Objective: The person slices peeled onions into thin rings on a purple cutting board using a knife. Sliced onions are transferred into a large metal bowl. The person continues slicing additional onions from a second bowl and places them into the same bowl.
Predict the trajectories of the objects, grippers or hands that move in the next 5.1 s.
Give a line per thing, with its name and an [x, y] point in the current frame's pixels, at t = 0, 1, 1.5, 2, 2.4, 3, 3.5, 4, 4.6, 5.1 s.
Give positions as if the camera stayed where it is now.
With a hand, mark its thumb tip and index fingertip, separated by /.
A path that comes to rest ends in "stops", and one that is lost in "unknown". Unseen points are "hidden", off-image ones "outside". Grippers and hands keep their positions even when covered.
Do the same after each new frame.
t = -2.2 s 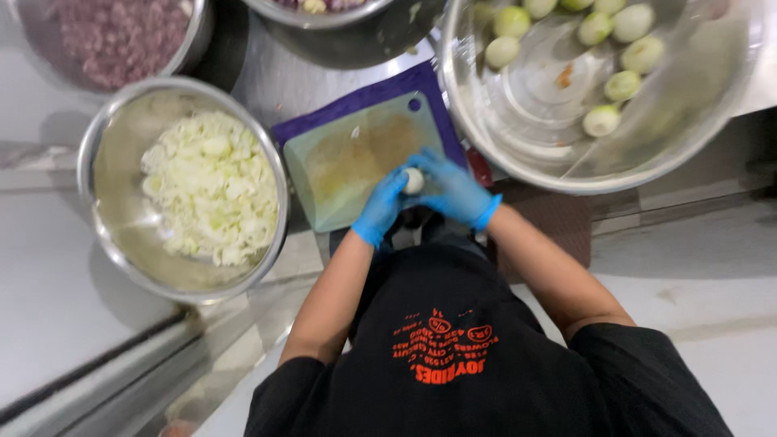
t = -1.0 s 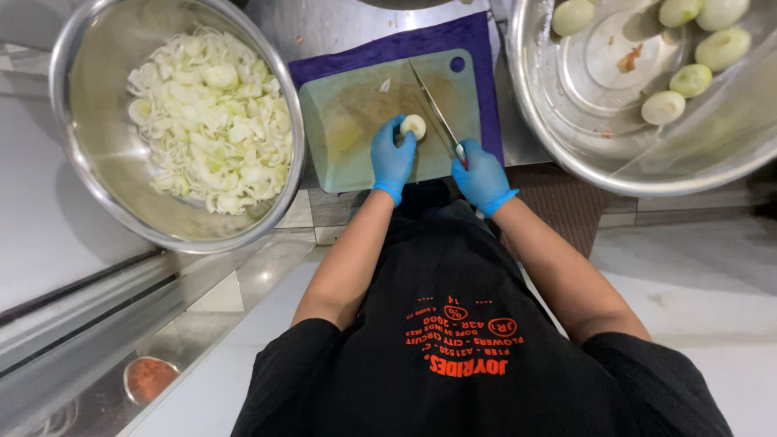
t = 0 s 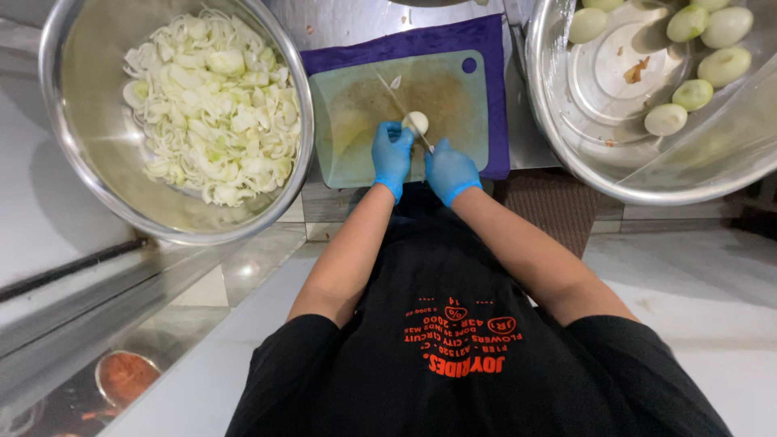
red-handled kitchen knife: [409, 118] outside [518, 73] [423, 138] [421, 138] [412, 138] [424, 121] [444, 114] [438, 121] [427, 112]
small peeled white onion: [415, 124] [464, 96] [457, 64] stops
peeled white onion: [586, 24] [586, 24] [614, 41] [411, 142] [406, 136] [406, 135] [417, 124] [431, 113] stops
left hand: [412, 125]/[403, 123] [461, 108]/[455, 74] [448, 136]/[442, 115] [412, 140]/[410, 121] [415, 148]/[396, 122] [408, 141]/[394, 129] [386, 157]/[372, 152] [431, 115]/[419, 93] [435, 116]/[419, 103] [428, 111]/[416, 101]
right hand: [430, 153]/[443, 154] [599, 25]/[625, 3] [595, 58]/[634, 34] [438, 169]/[443, 153] [441, 179]/[445, 164] [432, 169]/[444, 168] [440, 162]/[452, 160] [459, 155]/[471, 156] [456, 159]/[468, 161] [446, 145]/[457, 144]

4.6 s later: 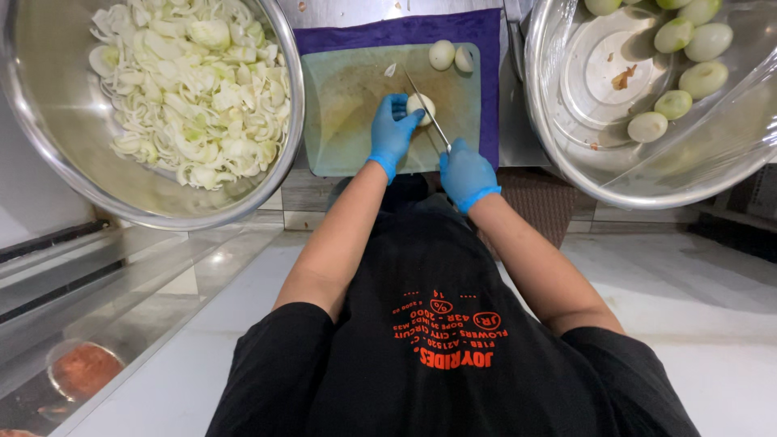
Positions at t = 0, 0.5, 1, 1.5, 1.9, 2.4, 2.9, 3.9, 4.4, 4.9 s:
red-handled kitchen knife: [429, 114] [417, 103] [435, 120] [559, 87] [690, 52] [422, 121] [419, 129] [408, 122] [537, 85] [721, 33]
peeled white onion: [420, 109] [417, 107] [424, 100] [452, 79] stops
peeled pale green onion: [647, 126] [647, 126] [647, 126] [689, 102] [551, 121] [405, 141] [403, 135] [416, 134] [426, 118] [439, 107]
small peeled greenish onion: [673, 104] [673, 104] [673, 104] [673, 104] [673, 104] [673, 104] [673, 104] [673, 104] [673, 104] [629, 101]
left hand: [425, 109]/[409, 94] [419, 103]/[407, 92] [403, 86]/[403, 91] [433, 113]/[428, 95] [391, 168]/[390, 157] [415, 143]/[407, 118] [405, 139]/[390, 122] [416, 140]/[397, 129] [404, 105]/[412, 106] [448, 112]/[407, 88]
right hand: [444, 154]/[455, 156] [435, 139]/[445, 138] [450, 154]/[452, 156] [667, 87]/[673, 88] [648, 77]/[655, 77] [430, 170]/[427, 158] [437, 174]/[447, 168] [430, 159]/[441, 160] [556, 113]/[560, 103] [678, 69]/[688, 71]

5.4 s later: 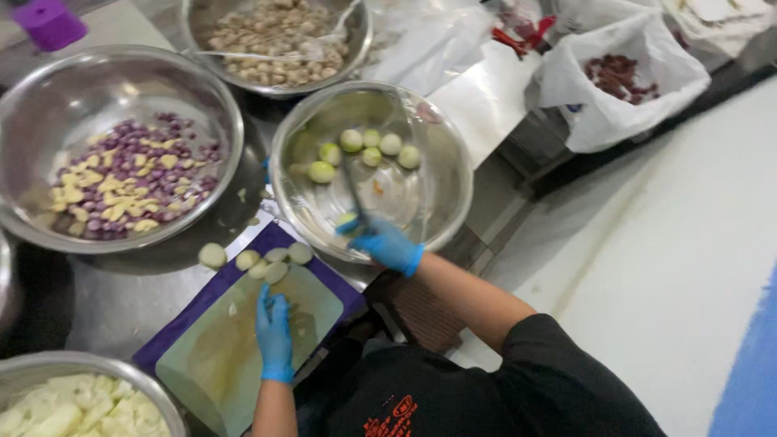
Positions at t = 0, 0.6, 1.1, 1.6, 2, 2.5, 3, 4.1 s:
red-handled kitchen knife: [354, 197] [301, 323] [283, 319] [306, 309] [304, 304] [297, 315] [282, 310] hidden
small peeled greenish onion: [348, 223] [273, 339] [274, 303] [291, 314] stops
left hand: [281, 301]/[265, 287] [281, 341]/[257, 330] [286, 333]/[267, 332] [280, 319]/[272, 309] [295, 316]/[279, 313] [297, 321]/[278, 317] [296, 325]/[275, 316] [297, 320]/[282, 301]
right hand: [354, 245]/[345, 220] [335, 342]/[335, 329] [327, 331]/[327, 320] [342, 327]/[344, 317] [341, 323]/[346, 313] [338, 329]/[343, 318] [325, 325]/[327, 317] [394, 158]/[395, 149]

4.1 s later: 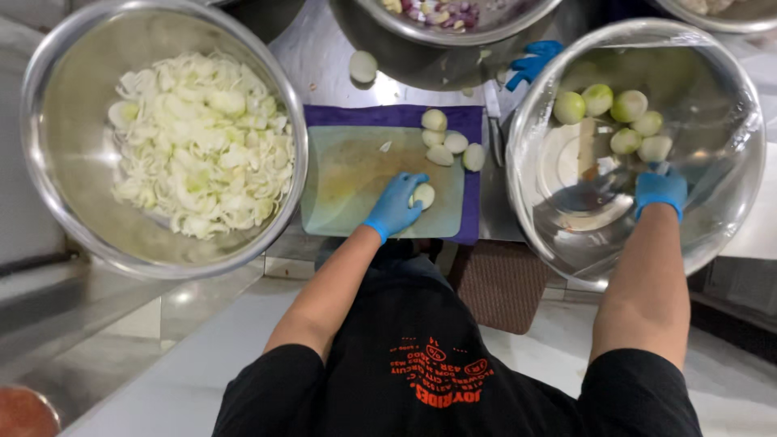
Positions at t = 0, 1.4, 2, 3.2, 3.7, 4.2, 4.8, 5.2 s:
red-handled kitchen knife: hidden hidden hidden [669, 145] [623, 83] [637, 64] [685, 86] [455, 182]
small peeled greenish onion: [421, 195] [384, 100] stops
peeled oval onion: [657, 170] [394, 194] [394, 187] [422, 183] [391, 104] [374, 116] stops
peeled green-white onion: [629, 106] [629, 106] [629, 106] [629, 106] [629, 106] [554, 144] [478, 184] [426, 211]
left hand: [417, 201]/[423, 177] [400, 205]/[390, 180] [396, 191]/[381, 178] [436, 205]/[424, 153] [397, 128]/[397, 96] [402, 205]/[398, 170] [388, 231]/[390, 209] [429, 205]/[437, 194]
right hand: [645, 160]/[654, 153] [432, 219]/[433, 208] [416, 228]/[428, 225] [604, 159]/[616, 150] [628, 116]/[640, 96] [605, 114]/[617, 90] [628, 146]/[653, 106] [441, 225]/[431, 198]

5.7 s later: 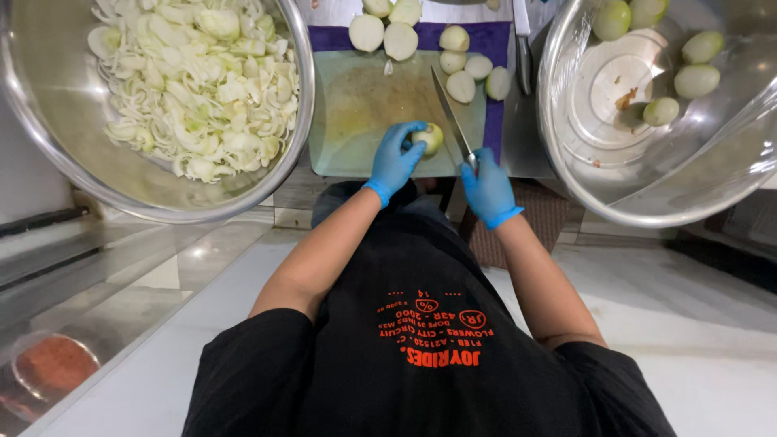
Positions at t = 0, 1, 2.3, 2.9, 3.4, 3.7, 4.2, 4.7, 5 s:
red-handled kitchen knife: [453, 118] [421, 121] [648, 106] [424, 130] [413, 133] [410, 137] [422, 138] [527, 101] [604, 74]
peeled green-white onion: [425, 138] [422, 132] [437, 49] stops
small peeled greenish onion: [660, 112] [660, 112] [619, 127] [422, 138] [417, 139] [413, 135] [420, 125] [434, 125] [342, 76]
left hand: [425, 146]/[423, 126] [421, 137]/[404, 118] [478, 131]/[478, 98] [422, 152]/[412, 124] [416, 151]/[403, 130] [410, 142]/[397, 128] [408, 129]/[396, 106] [439, 143]/[433, 129] [363, 71]/[342, 62]
right hand: [464, 166]/[473, 159] [430, 158]/[434, 160] [599, 153]/[610, 131] [442, 171]/[452, 169] [431, 172]/[441, 173] [423, 166]/[435, 164] [434, 169]/[439, 171] [702, 70]/[704, 60] [693, 74]/[712, 55]

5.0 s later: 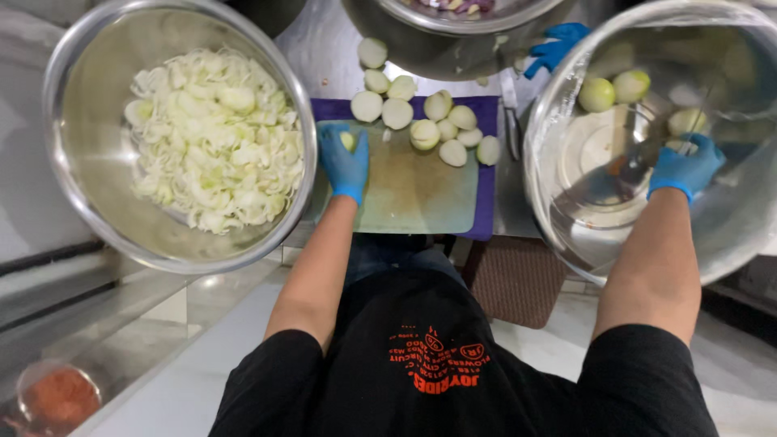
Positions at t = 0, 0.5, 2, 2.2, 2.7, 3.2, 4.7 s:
red-handled kitchen knife: [586, 142] [728, 98] [426, 187] [425, 187] [430, 209] [734, 131] [434, 166]
small peeled greenish onion: [345, 141] [337, 127] stops
peeled white onion: [680, 148] hidden [421, 193] [421, 193] [426, 191] [446, 199] hidden
peeled pale green onion: [688, 123] [688, 123] [688, 123] [688, 123] [688, 123] [696, 137] [433, 197]
left hand: [365, 133]/[346, 126] [372, 158]/[342, 120] [422, 198]/[408, 184] [420, 198]/[407, 183] [420, 188]/[403, 167] [451, 217]/[460, 188] [433, 207]/[429, 185]
right hand: [671, 143]/[687, 127] [676, 150]/[711, 143] [438, 232]/[450, 231] [435, 227]/[446, 226] [438, 236]/[442, 230] [674, 154]/[673, 141] [443, 210]/[447, 177]

